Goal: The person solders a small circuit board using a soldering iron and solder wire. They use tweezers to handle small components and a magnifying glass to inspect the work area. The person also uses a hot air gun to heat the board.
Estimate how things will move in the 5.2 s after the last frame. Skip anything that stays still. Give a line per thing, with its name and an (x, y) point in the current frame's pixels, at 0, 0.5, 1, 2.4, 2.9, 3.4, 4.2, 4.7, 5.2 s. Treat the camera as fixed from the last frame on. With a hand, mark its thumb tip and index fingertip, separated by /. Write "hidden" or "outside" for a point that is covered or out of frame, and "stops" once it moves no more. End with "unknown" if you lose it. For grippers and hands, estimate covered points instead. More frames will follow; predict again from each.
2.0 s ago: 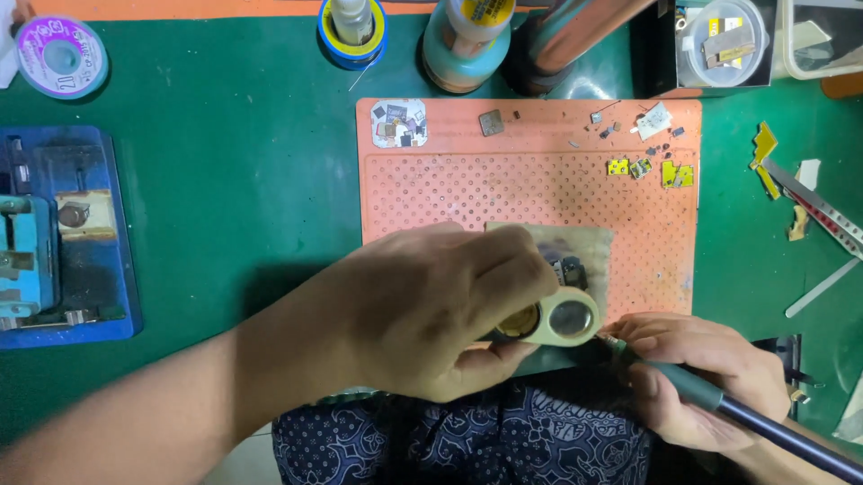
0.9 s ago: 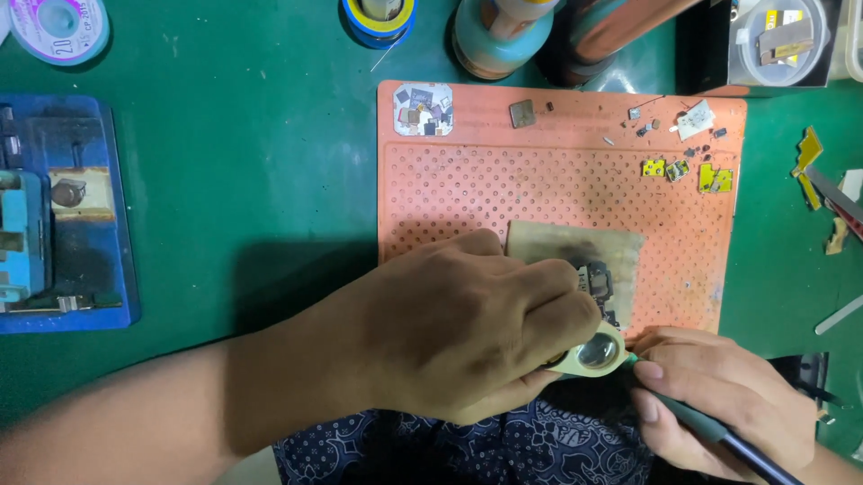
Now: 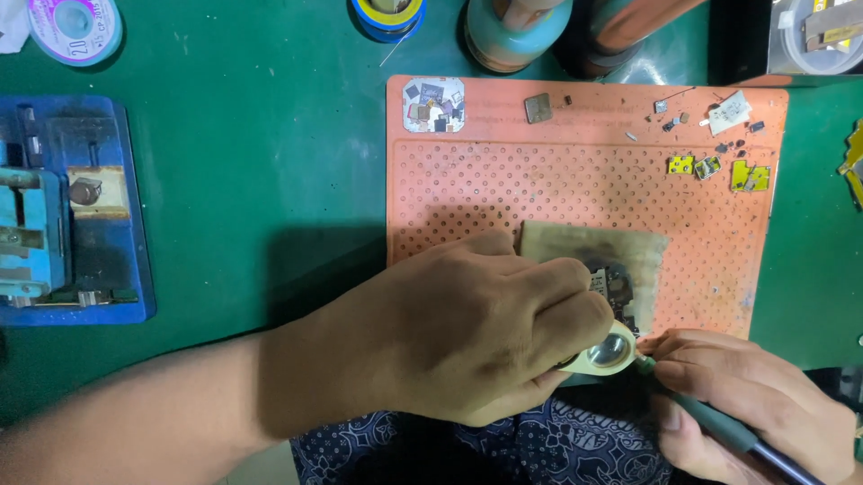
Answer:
green and black soldering iron: (715, 420) (707, 422) (703, 418) (701, 418) (703, 419) (701, 419) outside outside outside
left hand: (568, 344)/(565, 331) (562, 347)/(563, 333) (559, 349)/(566, 332) (556, 350)/(566, 332) (555, 352)/(561, 334) (554, 352)/(562, 334) (557, 363)/(566, 332) (569, 380)/(582, 341) (571, 385)/(582, 328)
right hand: (657, 418)/(664, 367) (652, 424)/(657, 368) (646, 415)/(654, 362) (641, 410)/(650, 356) (644, 411)/(653, 358) (641, 410)/(648, 355) (847, 461)/(843, 406) outside outside

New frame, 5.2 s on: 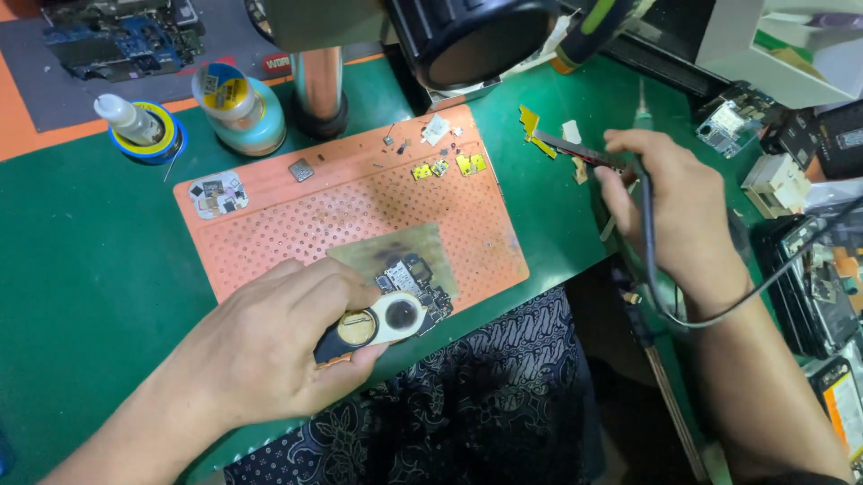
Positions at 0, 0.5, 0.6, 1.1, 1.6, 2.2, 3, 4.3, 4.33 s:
cream folding magnifying loupe: (379, 321) (378, 315) (379, 314) (380, 313) (378, 312) (380, 311) (327, 279) (308, 332) (308, 333)
green and black soldering iron: (645, 182) (705, 254) (681, 274) (664, 274) (662, 275) (662, 274) (671, 276) (518, 320) (515, 317)
silver and red perforated tweezers: (591, 155) (665, 249) (638, 271) (625, 273) (621, 273) (622, 274) (629, 276) (340, 344) (338, 349)
left hand: (376, 350)/(369, 308) (374, 341)/(366, 304) (375, 338)/(366, 304) (379, 341)/(371, 303) (375, 341)/(369, 299) (377, 336)/(369, 299) (330, 311)/(300, 280) (380, 340)/(377, 296) (374, 344)/(377, 299)
right hand: (603, 171)/(609, 146) (627, 240)/(688, 221) (616, 268)/(670, 262) (609, 274)/(636, 275) (607, 273)/(637, 274) (609, 273)/(635, 276) (612, 277)/(638, 279) (492, 324)/(481, 296) (494, 326)/(480, 292)

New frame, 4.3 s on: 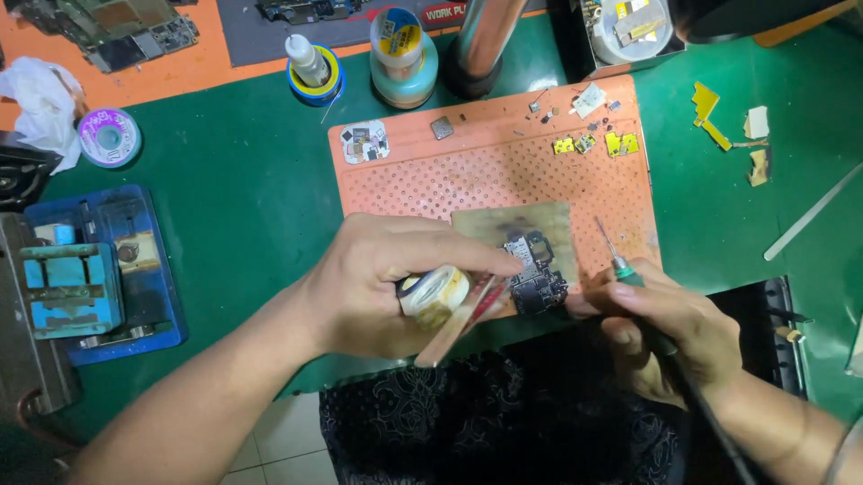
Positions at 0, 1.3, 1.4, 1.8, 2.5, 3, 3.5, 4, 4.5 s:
cream folding magnifying loupe: (434, 294) (459, 311) (460, 312) (459, 313) (461, 315) (463, 314) (461, 315) (462, 315) (359, 277)
green and black soldering iron: (651, 327) (615, 338) (614, 335) (610, 332) (608, 330) (606, 329) (605, 329) (608, 330) (633, 320)
silver and red perforated tweezers: (461, 317) (496, 331) (496, 331) (495, 328) (496, 330) (498, 330) (497, 331) (498, 330) (408, 317)
left hand: (493, 319)/(511, 275) (480, 298)/(510, 278) (481, 297)/(510, 277) (481, 294)/(511, 277) (485, 298)/(512, 275) (485, 294)/(514, 275) (484, 297)/(512, 274) (486, 296)/(515, 275) (421, 274)/(426, 234)
right hand: (622, 331)/(614, 290) (574, 338)/(575, 308) (573, 336)/(576, 308) (570, 333)/(575, 305) (569, 332)/(577, 299) (564, 329)/(572, 299) (563, 330)/(571, 300) (570, 332)/(576, 300) (593, 317)/(590, 298)

